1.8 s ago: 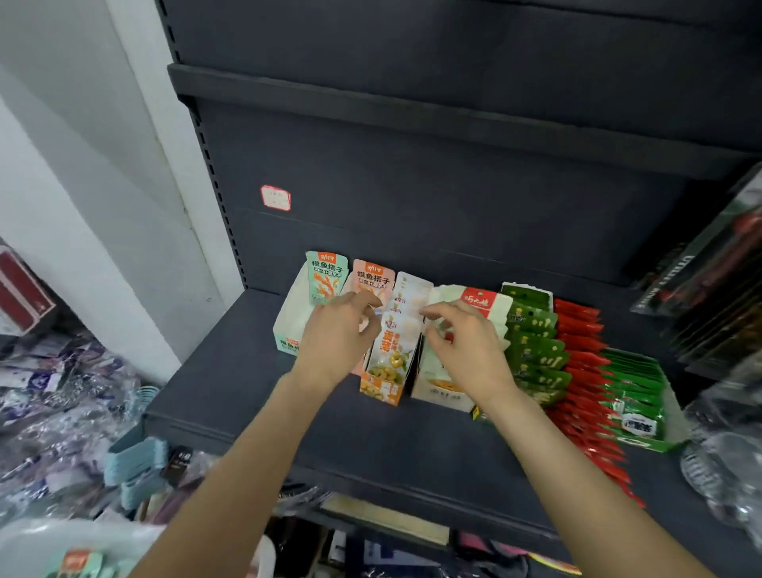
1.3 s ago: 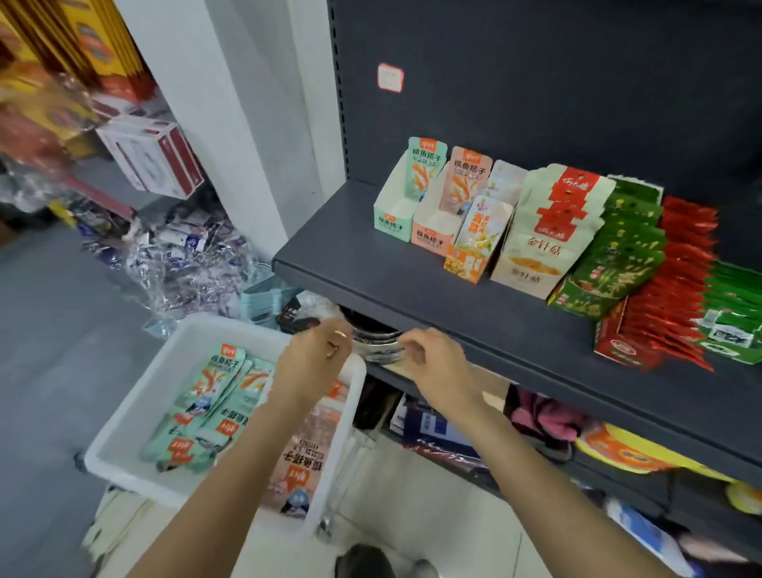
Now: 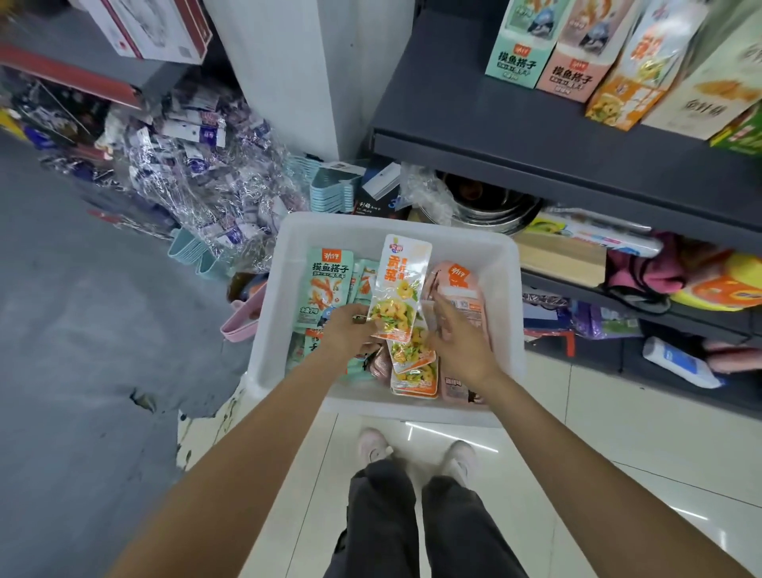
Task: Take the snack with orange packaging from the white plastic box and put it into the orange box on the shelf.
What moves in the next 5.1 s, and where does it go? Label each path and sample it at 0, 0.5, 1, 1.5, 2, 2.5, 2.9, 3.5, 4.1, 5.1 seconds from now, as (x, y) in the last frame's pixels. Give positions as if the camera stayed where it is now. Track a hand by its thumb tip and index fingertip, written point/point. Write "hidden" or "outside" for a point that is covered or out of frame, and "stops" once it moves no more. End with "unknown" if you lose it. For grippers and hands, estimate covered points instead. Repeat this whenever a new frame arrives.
first bunch of orange-and-white snack packets: (401, 298) (478, 197) (745, 91) outside outside outside outside outside outside outside
left hand: (381, 327)/(378, 322) (440, 238)/(435, 224) (677, 133)/(673, 121) (756, 78)/outside outside (677, 13)/outside (662, 22)/outside outside outside outside
right hand: (421, 328)/(429, 289) (503, 219)/(506, 213) outside outside outside outside outside outside outside outside

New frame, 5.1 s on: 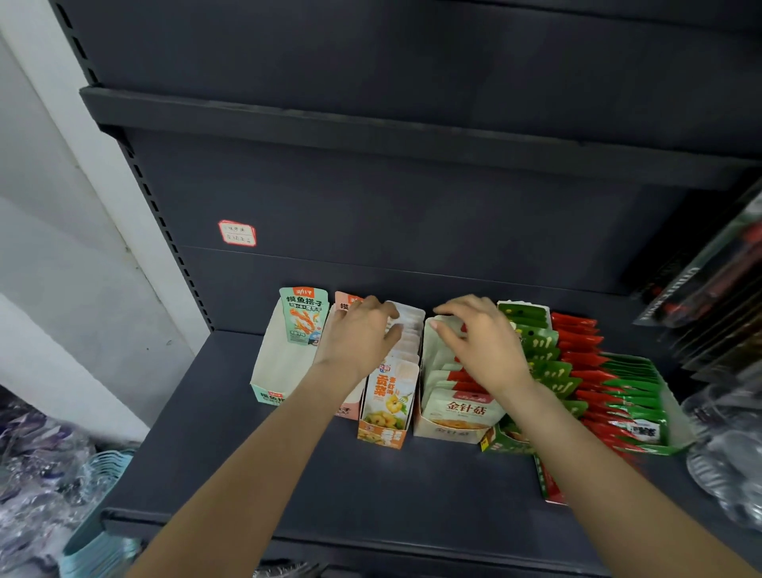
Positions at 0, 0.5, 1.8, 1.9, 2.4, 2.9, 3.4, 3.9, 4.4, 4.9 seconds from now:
left hand: (397, 318)/(394, 306) (383, 469)/(379, 446) outside outside outside outside outside outside outside outside
right hand: (434, 319)/(436, 307) (438, 501)/(420, 474) outside outside outside outside outside outside outside outside

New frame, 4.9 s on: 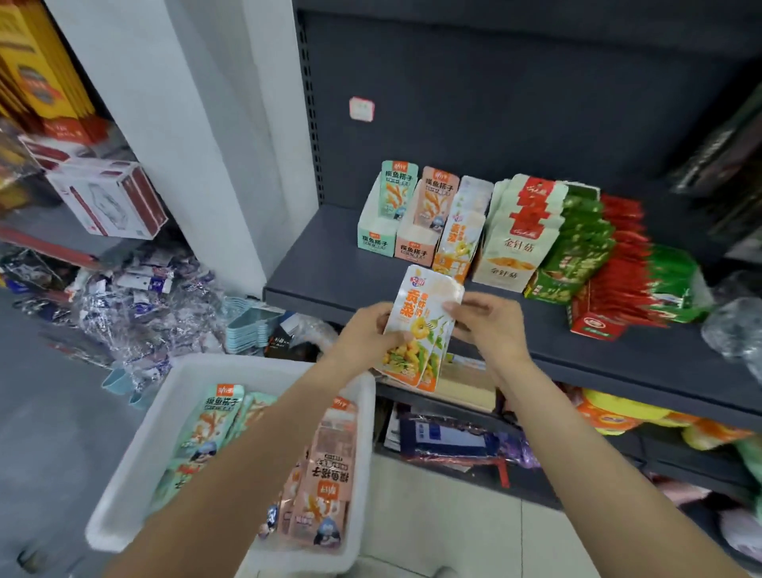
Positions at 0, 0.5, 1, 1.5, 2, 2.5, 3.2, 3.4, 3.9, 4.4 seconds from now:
second bunch of orange-and-white snack packets: (420, 328) (493, 256) (487, 168) (502, 145) (481, 165) (482, 170) (475, 189) (472, 198) stops
left hand: (412, 335)/(412, 314) (478, 238)/(482, 231) (458, 156)/(463, 153) (453, 209)/(461, 190) (443, 186)/(449, 175) (473, 151)/(472, 152) (469, 164)/(471, 167) (464, 178)/(468, 178) (472, 189)/(471, 188) (473, 165)/(473, 159)
right hand: (445, 305)/(446, 300) (519, 234)/(517, 226) (515, 149)/(511, 143) (529, 128)/(527, 120) (501, 148)/(498, 141) (499, 154)/(498, 145) (496, 168)/(490, 160) (509, 176)/(505, 165) (505, 180)/(500, 179) (508, 176)/(505, 166)

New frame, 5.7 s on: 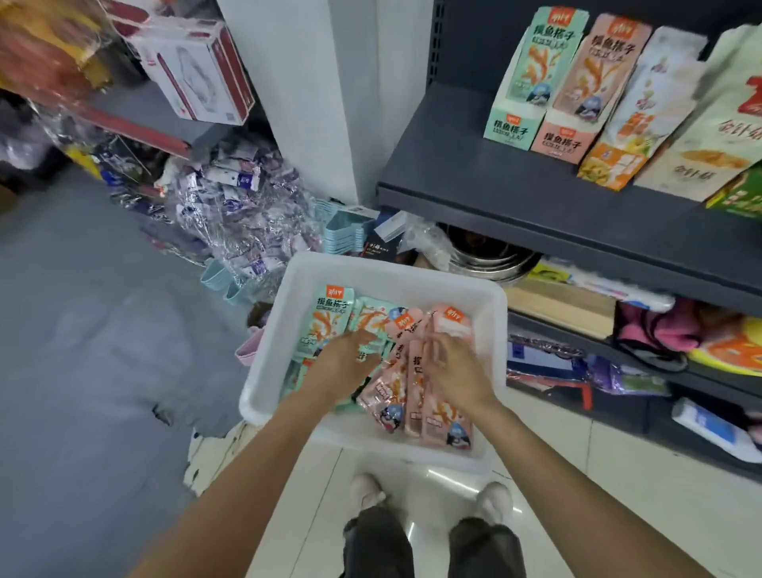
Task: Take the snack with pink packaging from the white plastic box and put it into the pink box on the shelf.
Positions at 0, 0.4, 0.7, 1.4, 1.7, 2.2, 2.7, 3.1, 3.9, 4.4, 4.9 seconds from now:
pink snack packet 1: (450, 352) (450, 352) (436, 355) (397, 347) (367, 330) (359, 329) (421, 251) (609, 216) (598, 30) (572, 26) (583, 42)
pink snack packet 2: hidden hidden (429, 341) (429, 341) (413, 346) (411, 340) (478, 233) outside outside outside (652, 25)
left hand: (378, 351)/(374, 332) (384, 397)/(383, 352) (377, 384)/(379, 362) (367, 362)/(378, 355) (335, 332)/(341, 331) (330, 308)/(329, 320) (387, 202)/(399, 206) (641, 121)/(650, 127) outside outside outside
right hand: (422, 356)/(423, 332) (418, 382)/(439, 344) (427, 380)/(429, 345) (420, 378)/(436, 348) (419, 368)/(420, 360) (435, 348)/(456, 322) (500, 244)/(514, 220) (713, 186)/outside outside outside (668, 10)/(652, 8)

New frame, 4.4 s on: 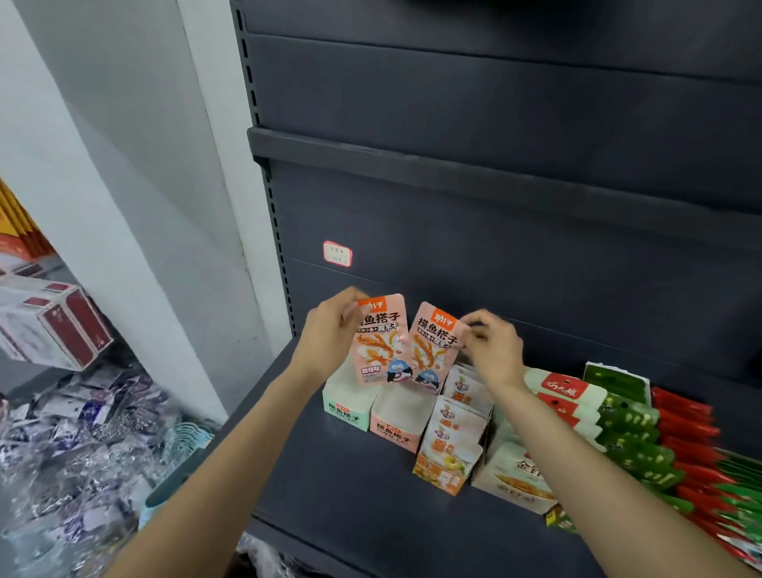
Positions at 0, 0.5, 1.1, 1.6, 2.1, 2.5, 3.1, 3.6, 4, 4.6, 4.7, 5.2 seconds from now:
pink snack packet 1: (381, 338) (404, 340) (427, 348) (426, 362) stops
pink snack packet 2: (430, 347) (439, 357) (431, 373) hidden hidden hidden hidden hidden hidden hidden hidden hidden
left hand: (364, 303)/(370, 303) (384, 306)/(392, 306) (417, 311)/(425, 316) (420, 323)/(426, 320) (430, 324)/(431, 313) (419, 384)/(418, 376) outside outside outside outside outside outside/(184, 574)
right hand: (464, 331)/(457, 329) (459, 336)/(447, 331) (477, 351)/(480, 324) (463, 365)/(477, 327) (473, 355)/(477, 326) (474, 407)/(462, 386) outside outside outside outside outside outside

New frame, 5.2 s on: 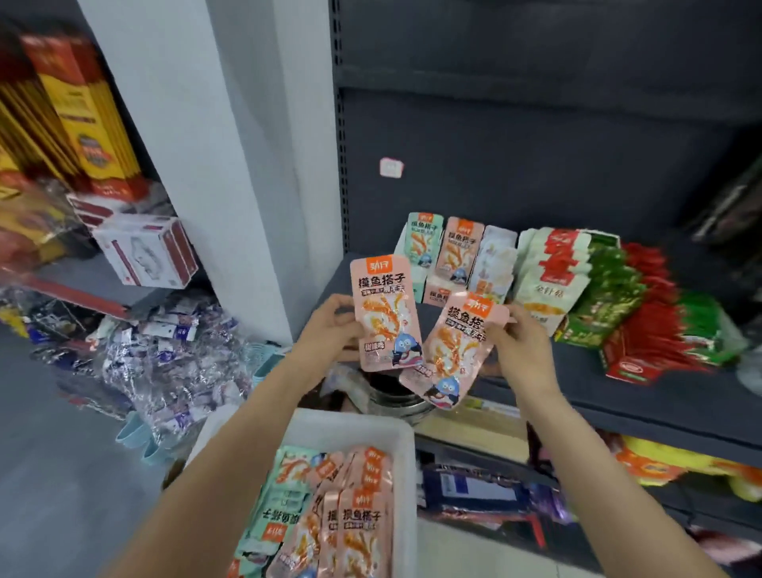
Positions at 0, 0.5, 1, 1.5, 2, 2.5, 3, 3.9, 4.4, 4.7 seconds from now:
pink snack packet 3: (386, 313) (461, 233) (449, 190) (434, 200) (436, 204) (451, 207) (457, 248) (456, 252) stops
pink snack packet 4: (455, 349) (533, 252) (494, 201) (470, 218) (466, 233) (462, 246) hidden hidden hidden hidden
left hand: (370, 332)/(366, 310) (435, 242)/(439, 236) (430, 199)/(430, 188) (416, 199)/(416, 199) (419, 201)/(419, 199) (435, 205)/(435, 204) (448, 221)/(454, 220) (451, 226)/(453, 221) (456, 225)/(452, 223) (428, 328)/(423, 326)
right hand: (487, 324)/(481, 313) (567, 225)/(558, 229) (517, 185)/(507, 184) (486, 206)/(480, 203) (482, 225)/(474, 221) (478, 202)/(476, 184) (476, 220)/(473, 213) (480, 223)/(477, 208) (482, 231)/(475, 218) (464, 326)/(455, 309)

